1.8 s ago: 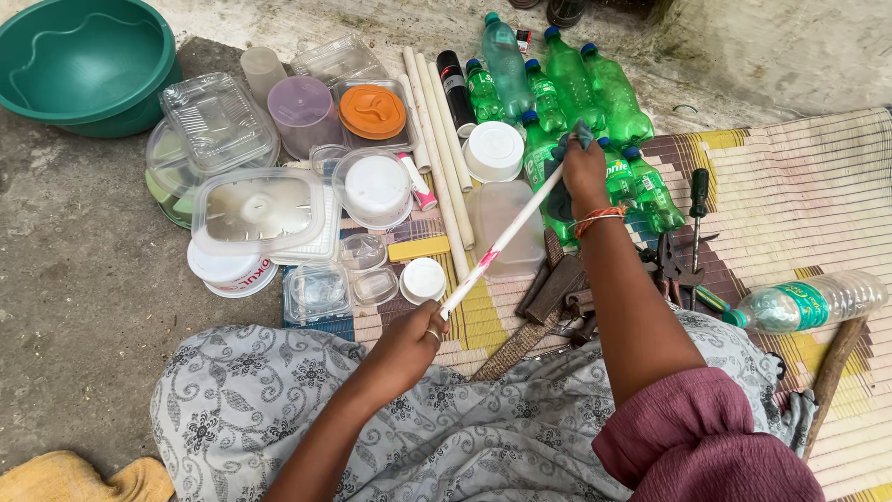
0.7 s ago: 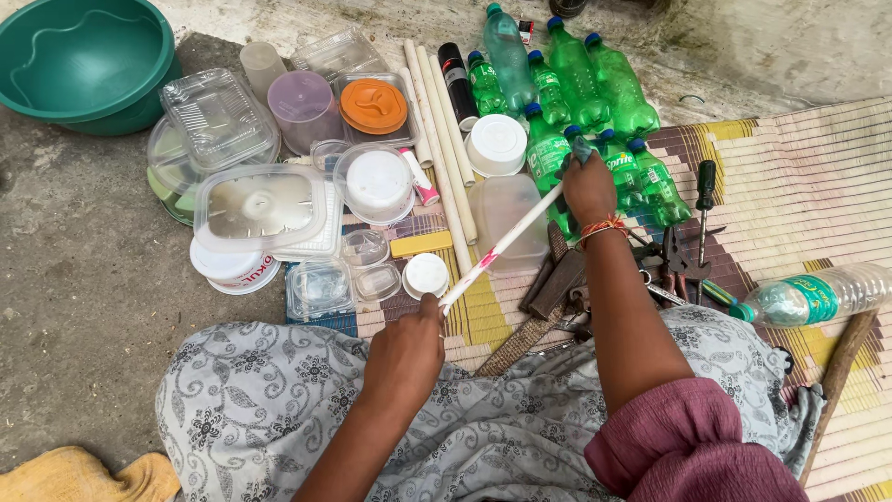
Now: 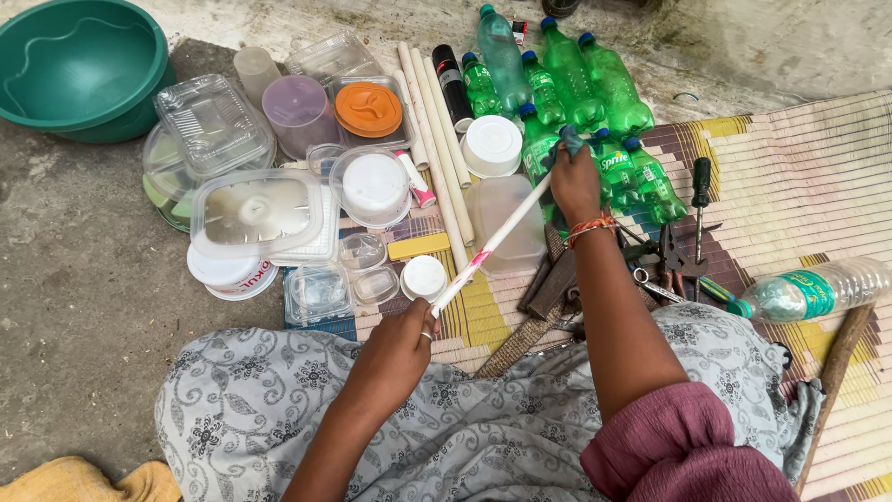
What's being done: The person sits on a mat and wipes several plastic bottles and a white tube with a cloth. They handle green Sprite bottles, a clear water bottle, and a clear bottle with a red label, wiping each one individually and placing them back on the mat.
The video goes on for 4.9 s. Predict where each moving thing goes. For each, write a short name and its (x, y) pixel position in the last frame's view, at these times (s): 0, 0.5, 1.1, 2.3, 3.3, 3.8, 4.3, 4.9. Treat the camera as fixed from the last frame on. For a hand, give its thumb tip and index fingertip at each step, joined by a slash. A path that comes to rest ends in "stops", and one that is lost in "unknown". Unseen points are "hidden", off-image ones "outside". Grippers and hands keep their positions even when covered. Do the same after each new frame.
white tube with pink mark: (499, 237) (479, 195) (466, 212) (430, 210) (428, 184) (453, 171) (448, 140) (450, 145)
teal cloth: (567, 145) (464, 226) (467, 233) (452, 285) (484, 277) (485, 262) (468, 200) (476, 216)
left hand: (424, 329)/(427, 328) (449, 294)/(450, 296) (425, 260)/(428, 257) (427, 171)/(439, 173) (425, 153)/(443, 165) (453, 161)/(463, 171) (441, 209)/(449, 215) (451, 210)/(459, 214)
right hand: (579, 138)/(560, 141) (472, 198)/(459, 204) (458, 213)/(449, 221) (436, 270)/(435, 281) (468, 251)/(468, 270) (476, 236)/(471, 254) (461, 200)/(478, 213) (471, 226)/(488, 203)

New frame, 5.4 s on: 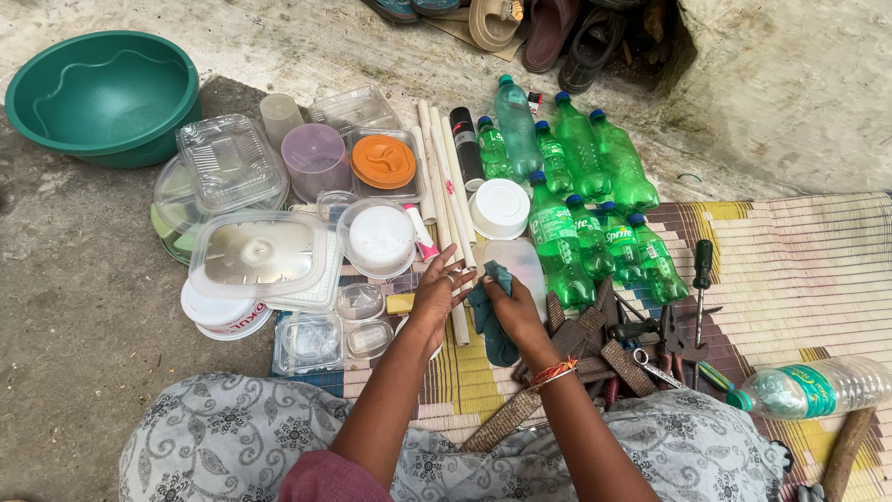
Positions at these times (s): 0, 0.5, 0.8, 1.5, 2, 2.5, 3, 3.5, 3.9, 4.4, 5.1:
white tube with pink mark: (452, 199) (453, 204) (441, 220) (431, 229) (431, 229) (435, 234) (430, 222) (438, 234) stops
teal cloth: (492, 310) (508, 314) (532, 316) (650, 347) (669, 342) (610, 314) (609, 321) (623, 324) (735, 342) (745, 376) (779, 363)
clear water bottle with teal label: (814, 388) (814, 388) (814, 388) (814, 388) (814, 388) (814, 388) (814, 388) (814, 388) (814, 388) (837, 381) (690, 268)
left hand: (456, 271)/(456, 247) (449, 288)/(452, 256) (471, 291)/(480, 266) (640, 342)/(634, 322) (662, 332)/(658, 314) (456, 288)/(435, 274) (439, 274)/(427, 279) (505, 277)/(485, 274) (681, 360)/(677, 326) (712, 385)/(710, 362) (652, 330)/(722, 276)
right hand: (488, 281)/(483, 289) (503, 288)/(501, 289) (528, 287)/(524, 289) (649, 321)/(641, 321) (674, 321)/(666, 318) (604, 307)/(607, 301) (604, 310)/(607, 307) (620, 306)/(626, 301) (719, 338)/(747, 335) (728, 390)/(768, 371) (759, 370)/(738, 317)

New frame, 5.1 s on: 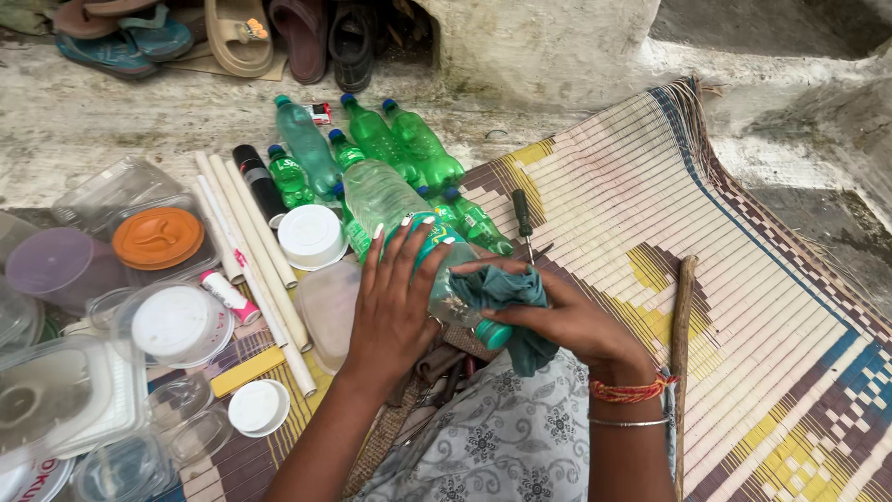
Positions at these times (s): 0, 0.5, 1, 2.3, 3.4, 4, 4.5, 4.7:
teal cloth: (511, 304) (219, 394) (293, 419) (282, 395) (270, 389) (258, 401) (200, 430) (279, 411)
clear water bottle with teal label: (415, 244) (219, 432) (204, 497) (191, 470) (171, 462) (175, 465) (174, 464) (180, 471)
left hand: (424, 311)/(443, 242) (272, 424)/(183, 378) outside/(126, 489) (105, 476)/(70, 443) (34, 498)/(80, 487) (51, 493)/(88, 477) (153, 450)/(131, 428) (117, 483)/(93, 472)
right hand: (494, 319)/(473, 273) (232, 400)/(219, 365) (305, 404)/(300, 403) (276, 384)/(281, 389) (284, 388)/(276, 377) (275, 399)/(264, 384) (205, 449)/(197, 418) (285, 418)/(281, 391)

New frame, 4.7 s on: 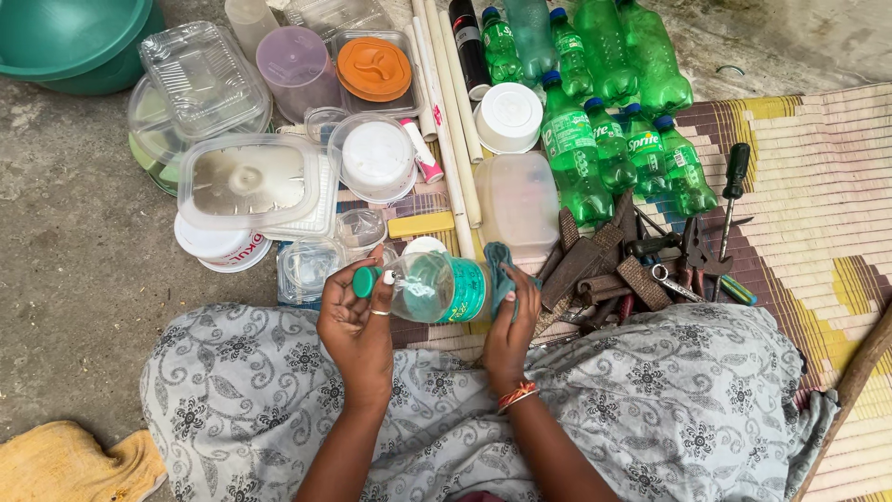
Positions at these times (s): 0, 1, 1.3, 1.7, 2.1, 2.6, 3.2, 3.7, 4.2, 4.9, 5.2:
teal cloth: (499, 275) (437, 265) (508, 269) (468, 278) (463, 248) (504, 239) (494, 244) (503, 252) (463, 257) (505, 257) (489, 233)
clear water bottle with teal label: (440, 289) (455, 290) (445, 297) (442, 289) (445, 278) (446, 275) (446, 272) (457, 269) (465, 273) (467, 263) (475, 264)
left hand: (388, 277)/(370, 261) (409, 284)/(391, 266) (397, 290)/(377, 291) (388, 282)/(368, 270) (408, 294)/(390, 261) (407, 283)/(385, 277) (397, 265)/(403, 229) (409, 250)/(401, 225) (421, 270)/(404, 245) (430, 261)/(413, 232) (453, 264)/(434, 243)
right hand: (508, 282)/(501, 258) (446, 286)/(433, 264) (524, 269)/(518, 257) (475, 296)/(470, 267) (485, 260)/(463, 240) (513, 246)/(503, 233) (517, 243)/(508, 243) (515, 266)/(505, 244) (476, 283)/(471, 251) (508, 275)/(508, 243) (506, 246)/(488, 233)

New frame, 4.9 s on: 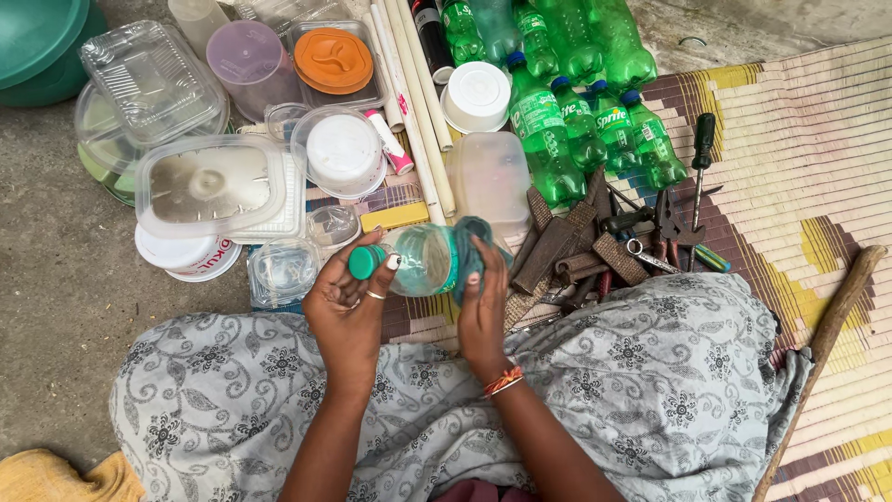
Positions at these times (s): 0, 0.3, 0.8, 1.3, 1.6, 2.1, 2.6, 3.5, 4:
teal cloth: (471, 251) (454, 227) (490, 238) (491, 250) (442, 235) (518, 250) (494, 320) (467, 273) (467, 273)
clear water bottle with teal label: (433, 259) (442, 261) (433, 270) (439, 261) (450, 258) (419, 259) (413, 258) (653, 127) (711, 57)
left hand: (394, 262)/(374, 233) (417, 263)/(395, 243) (379, 273)/(357, 264) (404, 271)/(387, 236) (407, 253)/(395, 233) (300, 256)/(301, 244) (265, 232)/(279, 219) (551, 132)/(532, 116) (577, 165)/(553, 118)
right hand: (477, 269)/(476, 236) (473, 239)/(455, 227) (496, 237)/(492, 225) (496, 260)/(493, 230) (445, 262)/(435, 232) (542, 211)/(515, 212) (507, 255)/(486, 255) (703, 178)/(695, 156) (701, 100)/(743, 69)

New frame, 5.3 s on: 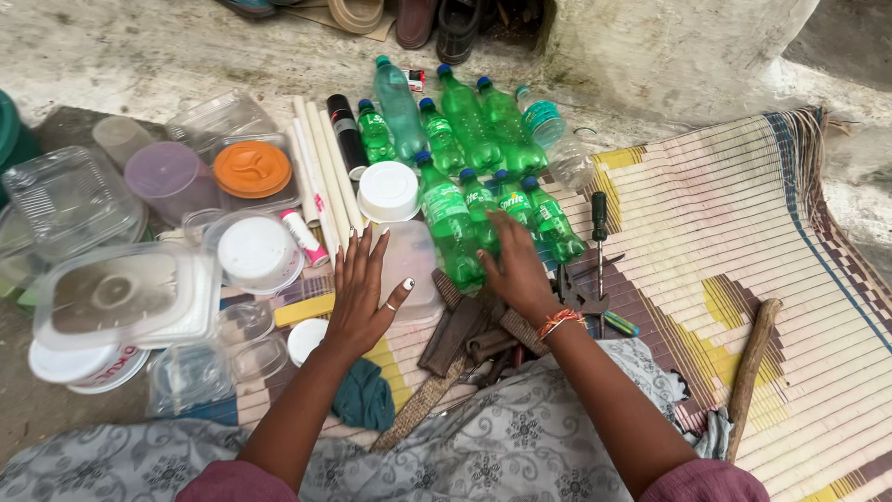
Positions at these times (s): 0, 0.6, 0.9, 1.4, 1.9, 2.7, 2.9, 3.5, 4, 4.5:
teal cloth: (364, 395) (438, 368) (477, 344) (514, 352) (570, 315) (630, 345) (684, 396) (655, 410) (667, 392) (689, 358)
left hand: (410, 284)/(383, 233) (310, 341)/(275, 276) (264, 322)/(222, 234) (353, 300)/(359, 231) (445, 341)/(455, 295) (538, 351)/(543, 308) (554, 369)/(563, 326) (591, 391)/(602, 347) (583, 387)/(588, 346) (628, 395)/(631, 353)
right hand: (480, 258)/(488, 214) (452, 387)/(460, 346) (501, 355)/(507, 306) (533, 365)/(542, 311) (585, 336)/(590, 293) (639, 366)/(640, 333) (679, 417)/(689, 388) (662, 422)/(638, 431) (678, 404)/(654, 409) (707, 360)/(713, 336)

